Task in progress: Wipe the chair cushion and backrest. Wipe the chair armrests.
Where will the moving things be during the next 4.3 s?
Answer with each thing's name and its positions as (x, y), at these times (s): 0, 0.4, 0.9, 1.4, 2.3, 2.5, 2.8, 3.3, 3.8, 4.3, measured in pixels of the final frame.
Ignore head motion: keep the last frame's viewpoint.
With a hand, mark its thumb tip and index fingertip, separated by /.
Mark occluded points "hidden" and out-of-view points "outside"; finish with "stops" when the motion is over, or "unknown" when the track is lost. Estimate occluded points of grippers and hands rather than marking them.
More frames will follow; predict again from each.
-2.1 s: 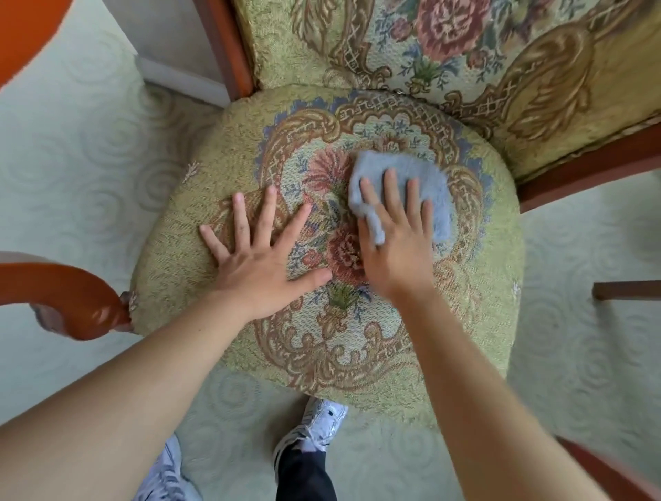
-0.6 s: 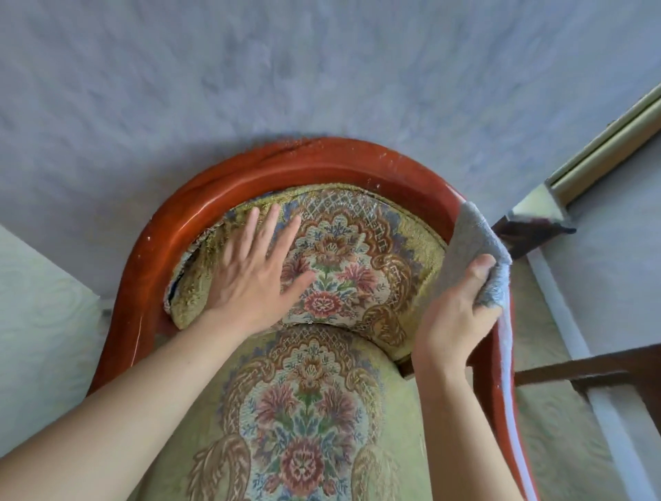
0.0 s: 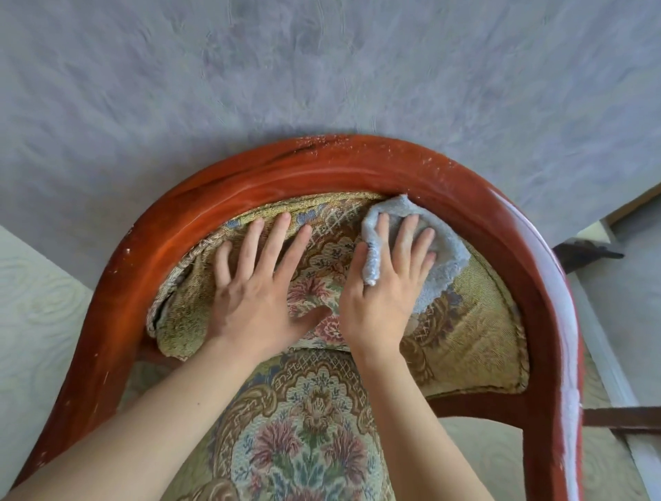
light blue-gray cleaning cloth: (421, 243) (361, 221) (465, 259) (384, 221) (373, 221) (432, 245) (485, 283) (404, 223) (317, 338) (192, 498)
left hand: (325, 308)/(300, 227) (316, 310)/(293, 236) (325, 307)/(298, 227) (325, 312)/(298, 228) (324, 314)/(295, 231) (328, 315)/(297, 228) (327, 316)/(298, 228) (284, 333)/(266, 246) (215, 432)/(203, 336) outside
right hand: (366, 245)/(387, 216) (336, 280)/(330, 220) (428, 293)/(448, 252) (368, 270)/(366, 216) (342, 275)/(344, 212) (399, 291)/(409, 241) (437, 292)/(462, 261) (379, 280)/(381, 225) (322, 313)/(330, 347) (199, 480)/(213, 469)

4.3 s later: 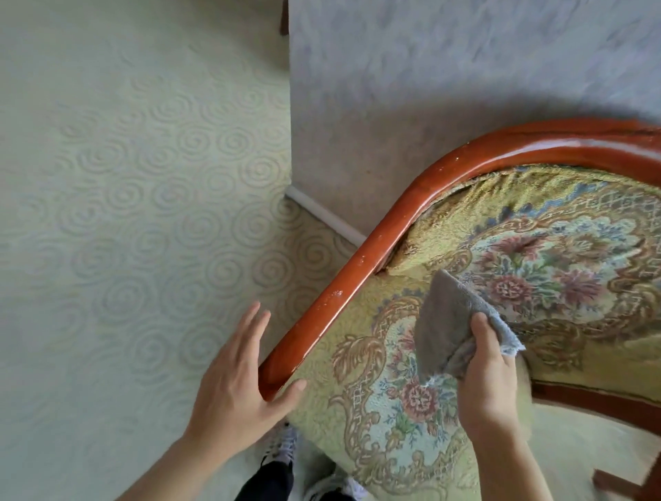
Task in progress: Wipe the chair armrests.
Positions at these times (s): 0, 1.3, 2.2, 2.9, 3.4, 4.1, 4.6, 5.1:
light blue-gray cleaning cloth: (454, 322) (375, 248) (451, 167) (493, 142) (516, 146) (642, 129) (413, 203) (525, 140)
left hand: (307, 382)/(267, 310) (307, 361)/(284, 349) (382, 275)/(344, 277) (381, 270)/(351, 278) stops
right hand: (474, 313)/(467, 315) (356, 271)/(354, 236) (422, 193)/(418, 166) (463, 172)/(458, 142) (472, 165)/(478, 134) (593, 137)/(597, 108) (399, 237)/(389, 201) (481, 163)/(487, 131)

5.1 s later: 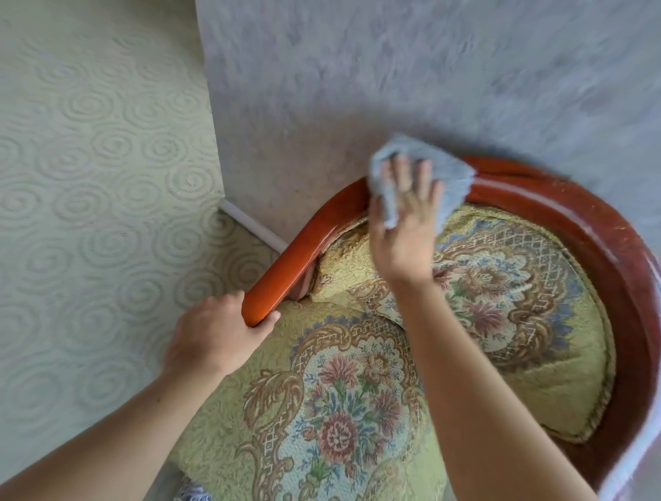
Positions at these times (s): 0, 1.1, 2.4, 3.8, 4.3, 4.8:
light blue-gray cleaning cloth: (421, 176) (435, 241) outside (636, 222) (597, 212) outside
left hand: (280, 308)/(245, 322) (305, 323)/(261, 295) (545, 217)/(484, 180) (542, 218)/(491, 178) (538, 204)/(489, 175) (541, 218)/(493, 177)
right hand: (380, 196)/(387, 163) (453, 230)/(424, 258) (655, 279)/outside (577, 229)/(602, 199) (544, 208)/(568, 181) (655, 347)/outside

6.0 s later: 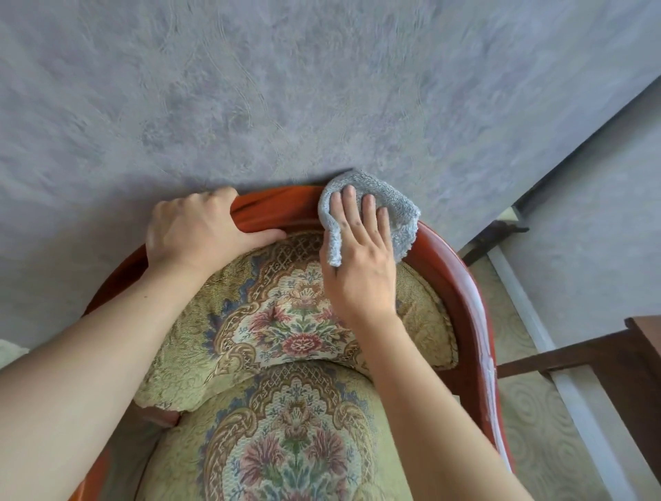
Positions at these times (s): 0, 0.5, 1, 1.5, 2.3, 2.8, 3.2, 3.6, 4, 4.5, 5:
light blue-gray cleaning cloth: (372, 209) (480, 279) (590, 347) (593, 389) (513, 364) (511, 399) (501, 343) (528, 491) (518, 446) outside outside
left hand: (291, 235)/(231, 216) (289, 233)/(230, 211) (456, 347)/(463, 269) (480, 367)/(480, 313) (477, 337)/(475, 297) (473, 333)/(453, 281) (468, 319)/(449, 278) (466, 331)/(451, 276) (468, 342)/(479, 297) (498, 494)/(490, 442) outside/(488, 437)
right hand: (328, 247)/(340, 196) (447, 299)/(456, 263) (610, 339)/(613, 358) (603, 378)/(585, 402) (491, 345)/(495, 323) (476, 391)/(493, 367) (471, 323)/(494, 304) (476, 484)/(500, 450) (472, 415)/(506, 394) outside/(523, 485) outside

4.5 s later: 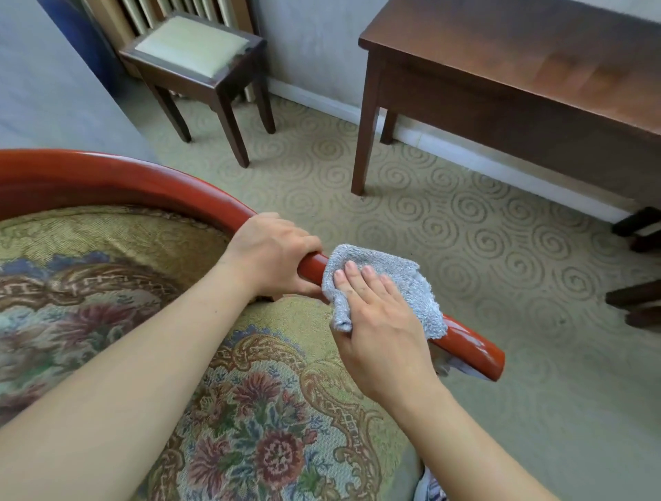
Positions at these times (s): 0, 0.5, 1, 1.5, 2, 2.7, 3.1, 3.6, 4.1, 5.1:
light blue-gray cleaning cloth: (386, 283) (428, 261) (438, 320) (457, 325) (415, 305) (373, 283) (281, 233) (363, 278) (339, 273) (376, 282)
left hand: (330, 292)/(309, 259) (336, 297)/(303, 257) (336, 293)/(303, 256) (336, 292)/(303, 255) (331, 295)/(306, 258) (244, 241)/(213, 196) (239, 231)/(209, 197) (241, 239)/(210, 195) (243, 237)/(215, 194) (246, 237)/(215, 195)
right hand: (331, 316)/(337, 266) (445, 248)/(441, 288) (382, 333)/(392, 286) (419, 360)/(416, 299) (360, 347)/(363, 284) (322, 327)/(315, 272) (251, 243)/(247, 190) (321, 338)/(314, 272) (337, 283)/(328, 234) (344, 305)/(345, 260)

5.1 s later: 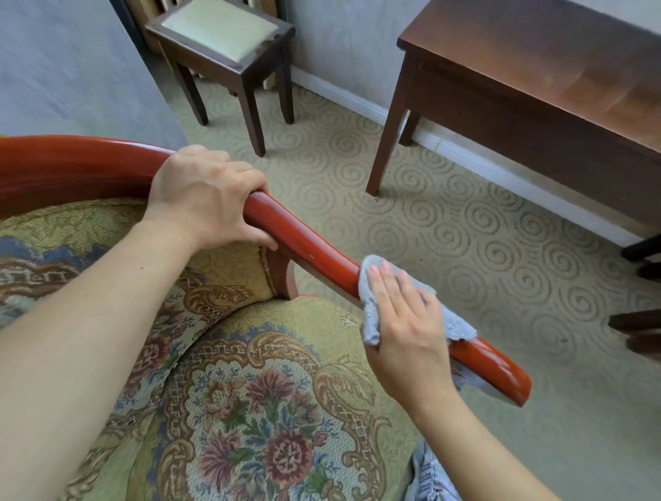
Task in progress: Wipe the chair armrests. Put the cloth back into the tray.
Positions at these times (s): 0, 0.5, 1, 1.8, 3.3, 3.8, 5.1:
light blue-gray cleaning cloth: (411, 297) (362, 271) (413, 297) outside outside outside outside
left hand: (284, 242)/(255, 195) (277, 241)/(252, 198) (284, 247)/(258, 200) outside outside outside outside
right hand: (376, 318)/(379, 272) (309, 271)/(325, 235) (383, 335)/(372, 286) outside outside outside outside

